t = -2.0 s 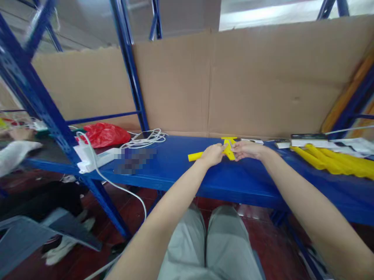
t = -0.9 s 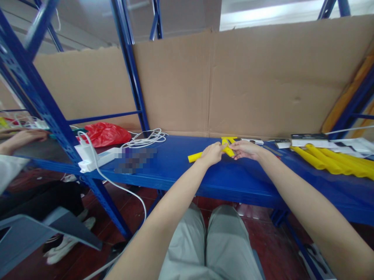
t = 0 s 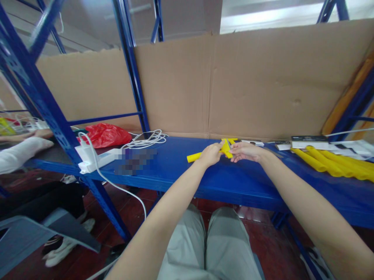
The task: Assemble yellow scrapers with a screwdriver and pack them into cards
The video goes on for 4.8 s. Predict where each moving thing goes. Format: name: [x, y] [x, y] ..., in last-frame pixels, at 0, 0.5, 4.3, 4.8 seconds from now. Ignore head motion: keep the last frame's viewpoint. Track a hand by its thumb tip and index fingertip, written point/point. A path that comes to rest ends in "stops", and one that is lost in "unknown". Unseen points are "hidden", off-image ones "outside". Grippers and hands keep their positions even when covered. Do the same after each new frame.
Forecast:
yellow T-shaped scraper: [205, 155] [204, 155] [208, 156] [211, 162]
left hand: [220, 152]/[224, 142] [219, 152]/[224, 143] [212, 140]/[212, 141] [222, 152]/[224, 153]
right hand: [227, 153]/[229, 150] [226, 154]/[228, 151] [264, 147]/[262, 148] [226, 150]/[228, 151]

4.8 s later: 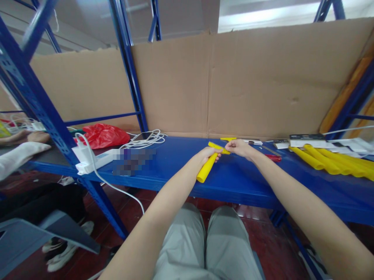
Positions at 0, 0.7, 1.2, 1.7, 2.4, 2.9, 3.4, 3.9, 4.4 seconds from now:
red-handled screwdriver: [266, 156] [266, 156] [266, 156] [266, 156] [266, 156] [266, 156] [253, 156] [251, 151] [248, 149]
left hand: [221, 152]/[222, 152] [221, 151]/[221, 151] [221, 150]/[220, 151] [222, 149]/[222, 149] [224, 149]/[223, 150] [221, 148]/[220, 149] [213, 151]/[214, 151] [215, 152]/[214, 151] [216, 153]/[214, 151]
right hand: [224, 149]/[227, 151] [222, 149]/[224, 151] [222, 148]/[225, 151] [222, 147]/[225, 146] [223, 149]/[225, 148] [222, 145]/[224, 150] [258, 155]/[262, 156] [256, 156]/[259, 153] [254, 153]/[255, 150]

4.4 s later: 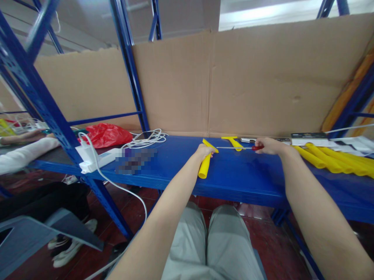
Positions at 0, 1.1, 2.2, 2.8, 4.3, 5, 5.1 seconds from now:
yellow T-shaped scraper: [206, 159] [207, 159] [201, 158] [196, 157] stops
red-handled screwdriver: [249, 148] [247, 149] [239, 145] [236, 146] [233, 143] stops
left hand: [217, 152]/[215, 150] [215, 151]/[215, 151] [206, 150]/[204, 149] [202, 149]/[202, 150] [200, 149]/[200, 149] stops
right hand: [255, 151]/[256, 149] [254, 152]/[255, 149] [248, 148]/[248, 144] [242, 148]/[244, 146] [241, 140]/[249, 140] [242, 140]/[248, 141] [241, 144]/[247, 139]

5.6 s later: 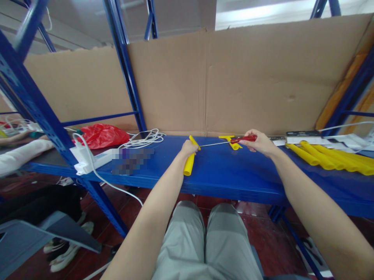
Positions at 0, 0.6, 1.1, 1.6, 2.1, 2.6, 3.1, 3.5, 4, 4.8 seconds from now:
right hand: [237, 142]/[245, 137] [238, 142]/[245, 141] [246, 138]/[245, 139] [245, 131]/[244, 137] [242, 140]/[243, 138] [239, 136]/[245, 137] [237, 136]/[245, 135] [242, 128]/[249, 135] [240, 136]/[246, 138] [243, 129]/[246, 139]

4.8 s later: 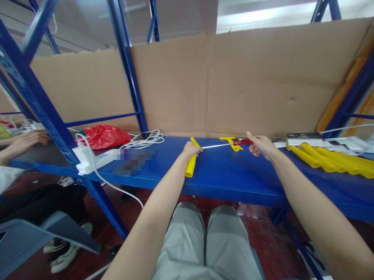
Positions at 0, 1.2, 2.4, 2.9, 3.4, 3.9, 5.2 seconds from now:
right hand: [244, 131]/[247, 140] [239, 136]/[246, 142] [241, 134]/[247, 131] [242, 135]/[247, 136] [240, 134]/[245, 137] [239, 135]/[246, 142] [240, 134]/[249, 147]

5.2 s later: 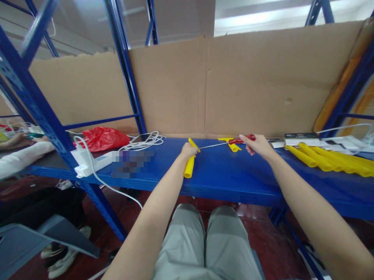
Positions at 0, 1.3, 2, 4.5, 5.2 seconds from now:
yellow T-shaped scraper: [191, 159] [190, 159] [191, 159] [197, 158] [201, 158]
red-handled screwdriver: [228, 142] [228, 143] [229, 143] [247, 152] [247, 152]
left hand: [197, 151]/[197, 151] [197, 151]/[197, 152] [197, 151]/[197, 152] [202, 151]/[197, 144] [211, 150]/[214, 143]
right hand: [238, 135]/[247, 147] [237, 134]/[247, 147] [237, 141]/[245, 142] [252, 149]/[249, 149] unknown

